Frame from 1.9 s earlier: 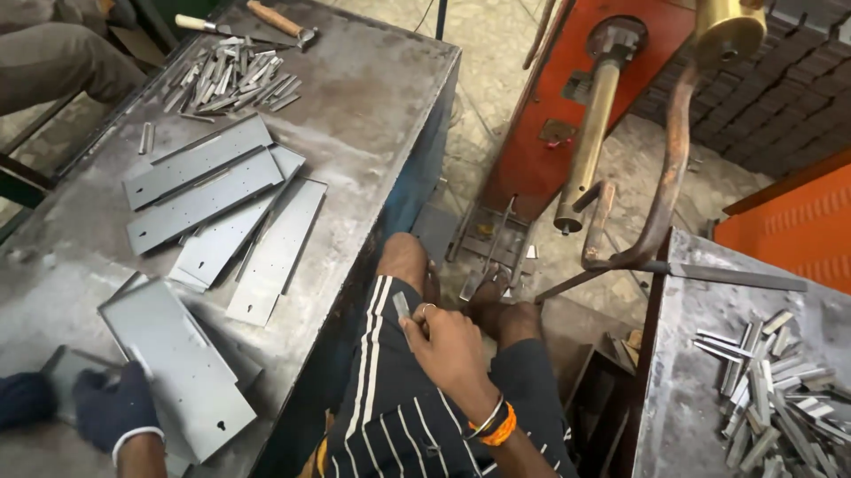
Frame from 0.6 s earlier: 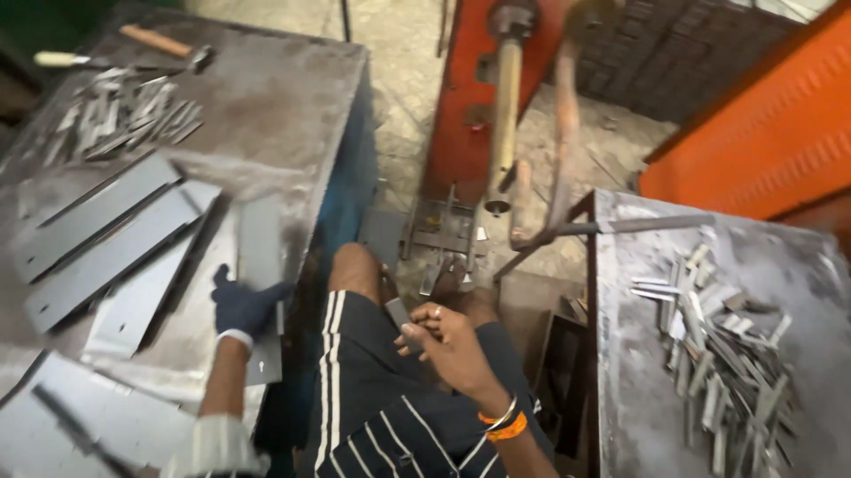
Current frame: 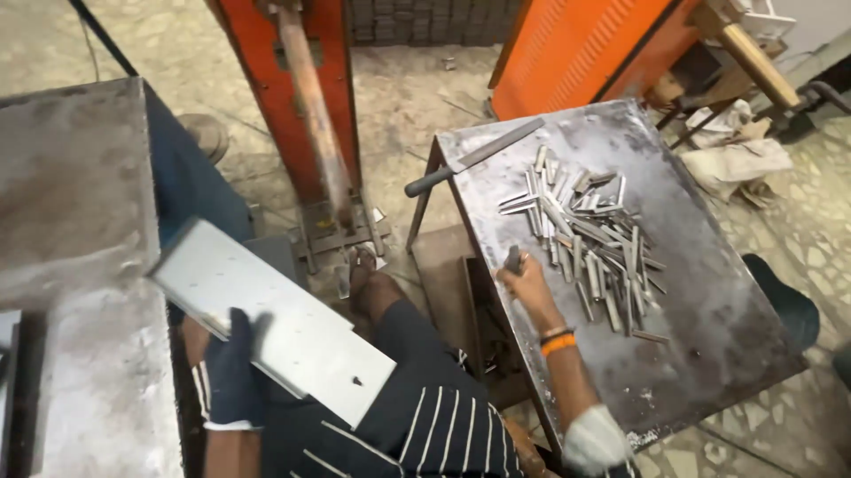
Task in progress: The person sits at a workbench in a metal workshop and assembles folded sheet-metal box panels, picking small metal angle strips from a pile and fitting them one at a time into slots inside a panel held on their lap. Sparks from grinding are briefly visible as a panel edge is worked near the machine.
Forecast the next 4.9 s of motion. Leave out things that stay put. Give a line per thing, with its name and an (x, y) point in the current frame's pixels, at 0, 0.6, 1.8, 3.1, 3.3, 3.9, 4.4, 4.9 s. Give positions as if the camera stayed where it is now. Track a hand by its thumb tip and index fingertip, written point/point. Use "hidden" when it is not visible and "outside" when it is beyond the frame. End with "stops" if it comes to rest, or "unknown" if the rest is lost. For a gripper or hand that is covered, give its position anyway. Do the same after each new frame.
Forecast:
flat metal spacer bar: (513, 259) (503, 220) (374, 304) (381, 284) (377, 278) (373, 284) (371, 287) (369, 271)
folded sheet-metal panel: (273, 321) (358, 322) (345, 326) (281, 352) (286, 345) (264, 341) (255, 304) (255, 248)
small metal angle strip: hidden (509, 200) (362, 321) (362, 250) (361, 247) (359, 256) (351, 248) (360, 219)
left hand: (234, 312)/(247, 305) (310, 310)/(321, 311) (360, 326)/(363, 315) (332, 310)/(318, 276) (327, 301)/(315, 268) (319, 302)/(315, 266) (305, 259)/(302, 232) (304, 215)/(308, 186)
right hand: (494, 268)/(506, 269) (517, 219)/(512, 217) (379, 311)/(383, 305) (363, 273)/(374, 263) (360, 267)/(375, 268) (359, 274)/(374, 269) (355, 281)/(361, 242) (357, 273)/(367, 226)

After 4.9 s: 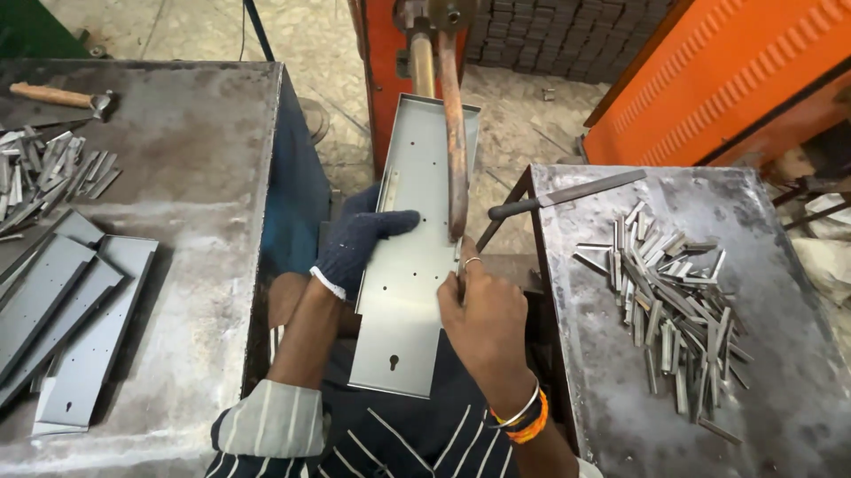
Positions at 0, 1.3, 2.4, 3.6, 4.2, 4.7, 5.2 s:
flat metal spacer bar: (460, 284) (288, 378) (250, 371) (237, 318) (244, 309) (249, 302) (239, 298)
folded sheet-metal panel: (415, 244) (214, 425) outside outside hidden hidden hidden
folded sheet-metal panel: (37, 295) (37, 295) (37, 295) outside outside outside outside
folded sheet-metal panel: (69, 316) (69, 316) (37, 358) (142, 350) (208, 323) (211, 331) (198, 321)
folded sheet-metal panel: (98, 335) (98, 335) (98, 335) (148, 368) (208, 342) (197, 252) (197, 252)
folded sheet-metal panel: (60, 236) (60, 236) (60, 236) (50, 284) (110, 298) (127, 319) (127, 319)
left hand: (412, 218)/(418, 192) (218, 393)/(213, 387) (121, 309)/(97, 296) (130, 303)/(72, 313) (183, 289)/(106, 280) (112, 296)/(103, 302) (55, 368)/(66, 369)
right hand: (449, 283)/(467, 240) (296, 392)/(315, 389) (256, 377)/(259, 371) (223, 315)/(221, 316) (240, 300)/(237, 308) (232, 306)/(232, 310) (220, 302)/(241, 307)

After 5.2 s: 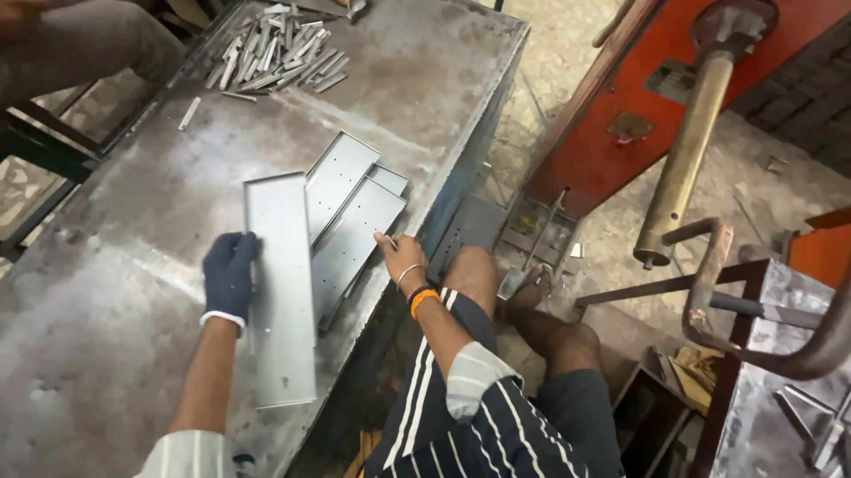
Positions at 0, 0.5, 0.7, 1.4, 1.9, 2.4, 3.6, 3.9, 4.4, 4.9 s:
flat metal spacer bar: (391, 242) hidden hidden hidden (609, 406) (622, 391) (719, 402) (700, 406) (712, 396) (703, 397)
folded sheet-metal panel: (281, 288) (470, 319) (543, 369) (660, 460) (660, 426) (642, 423) outside outside outside (803, 400)
folded sheet-metal panel: (354, 246) (339, 273) stops
small metal angle strip: hidden hidden hidden (788, 383) (606, 385) hidden (787, 409) (766, 414) (796, 405) (809, 389)
left hand: (251, 237)/(255, 240) (451, 270)/(460, 264) (517, 309)/(523, 299) (592, 355)/(595, 357) (591, 379)/(595, 371) (583, 382)/(582, 373) (641, 384)/(637, 330) (643, 392)/(638, 337) (647, 351)/(648, 296) (664, 304)/(671, 254)
right hand: (376, 238)/(388, 250) (501, 280)/(486, 283) (589, 341)/(573, 342) (773, 403)/(791, 402) (602, 403)/(614, 399) (626, 399)/(634, 388) (712, 384)/(730, 355) (693, 384)/(697, 377) (700, 375)/(716, 372) (690, 378)/(723, 331)

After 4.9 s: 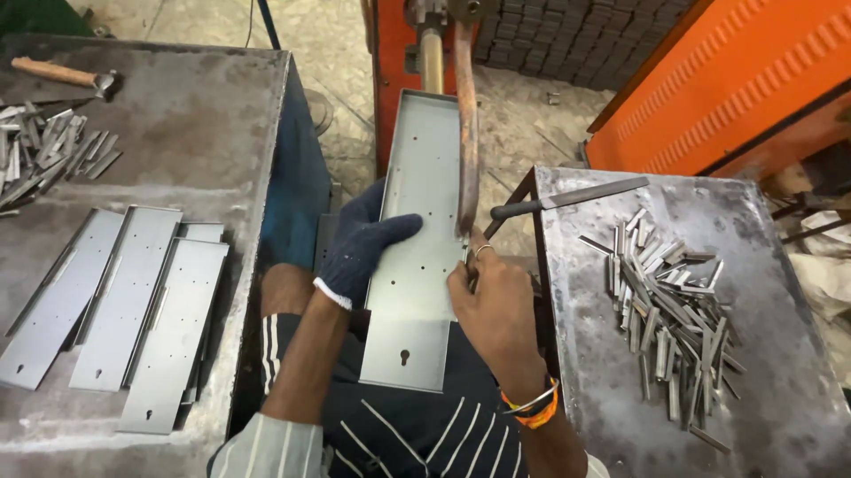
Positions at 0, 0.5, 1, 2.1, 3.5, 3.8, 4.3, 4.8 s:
flat metal spacer bar: (472, 279) (425, 286) (385, 292) (286, 330) hidden hidden hidden (466, 332)
folded sheet-metal panel: (420, 239) (414, 242) (305, 316) outside hidden hidden hidden hidden
folded sheet-metal panel: (173, 333) (173, 333) (173, 333) (182, 326) (408, 318) (410, 326) (437, 325) (454, 314)
small metal angle strip: (464, 232) (404, 251) (348, 268) outside hidden hidden hidden hidden
small metal angle strip: hidden hidden hidden hidden hidden hidden (624, 304) (446, 303)
left hand: (416, 223)/(415, 183) (411, 239)/(408, 206) (323, 287)/(315, 260) (229, 307)/(199, 302) (386, 281)/(397, 276) (391, 286)/(396, 280) (418, 291)/(424, 283) (440, 314)/(442, 304)
right hand: (456, 269)/(467, 223) (448, 302)/(463, 263) (370, 283)/(390, 289) (291, 335)/(297, 332) (605, 282)/(618, 283) (602, 275)/(610, 277) (601, 305)/(604, 308) (456, 331)/(466, 321)

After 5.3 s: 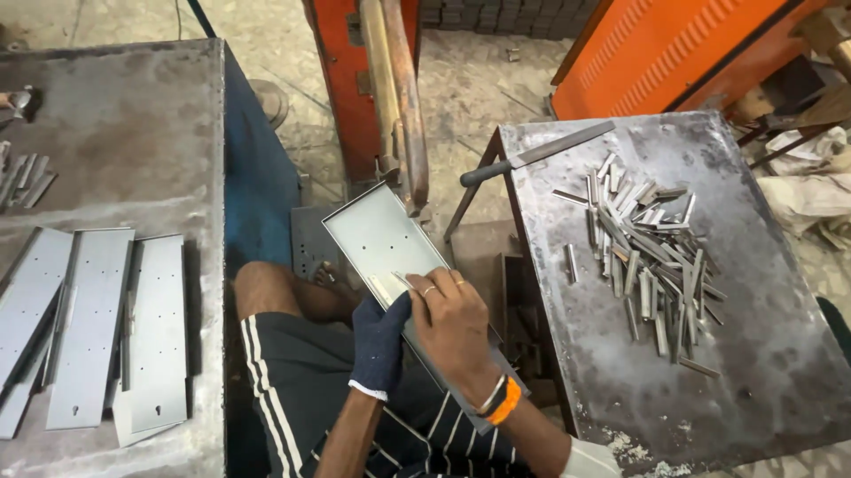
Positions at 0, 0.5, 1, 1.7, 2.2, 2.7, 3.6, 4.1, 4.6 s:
flat metal spacer bar: (437, 297) (441, 286) (446, 273) (424, 256) (433, 269) (428, 252) (422, 278) (368, 295) (244, 348)
folded sheet-metal panel: (415, 295) (403, 297) (386, 287) (369, 273) (371, 253) (364, 215) (348, 246) (273, 322) outside
small metal angle strip: (399, 283) (431, 256) (428, 234) (413, 227) (416, 224) (416, 202) (409, 225) (343, 255) (100, 448)
left hand: (404, 297)/(405, 285) (398, 296)/(399, 285) (392, 283)/(384, 249) (366, 251)/(360, 208) (369, 223)/(360, 186) (363, 200)/(343, 141) (357, 223)/(342, 175) (302, 292)/(274, 250) outside
right hand: (411, 290)/(411, 278) (448, 273)/(468, 243) (429, 265)/(436, 233) (414, 246)/(424, 241) (417, 267)/(430, 230) (415, 242)/(420, 196) (411, 272)/(421, 226) (339, 290)/(360, 278) (241, 349)/(259, 347)

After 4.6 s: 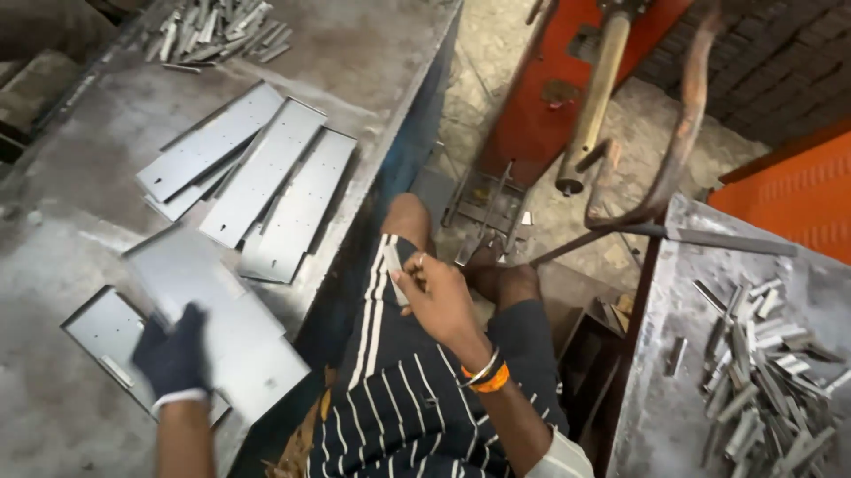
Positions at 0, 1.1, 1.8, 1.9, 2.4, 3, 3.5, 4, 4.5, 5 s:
flat metal spacer bar: (395, 272) (449, 289) (587, 325) (614, 340) hidden hidden (580, 342) (585, 328) (591, 313) (632, 309)
folded sheet-metal panel: (217, 323) (171, 336) (171, 336) (171, 336) hidden hidden hidden hidden hidden hidden
folded sheet-metal panel: (300, 206) (313, 220) (365, 135) (400, 198) (525, 315) (545, 326) (554, 319) (545, 311) (551, 314) (595, 313)
small metal angle strip: (677, 356) (677, 356) (677, 356) (677, 356) (677, 356) (713, 381) (571, 316) (561, 308) (591, 281) (642, 269)
left hand: (193, 311)/(178, 305) (332, 230)/(331, 231) (361, 150)/(359, 128) (395, 173)/(397, 155) (502, 292)/(510, 289) (522, 289)/(533, 290) (530, 308)/(533, 309) (525, 311)/(528, 305) (527, 302)/(530, 294) (572, 305)/(572, 283)
right hand: (395, 272)/(404, 278) (451, 292)/(454, 297) (588, 329)/(585, 324) (614, 346)/(617, 338) (685, 384)/(692, 394) (698, 383)/(712, 384) (572, 336)/(582, 332) (562, 320)/(567, 314) (582, 300)/(600, 289) (624, 288)/(640, 269)

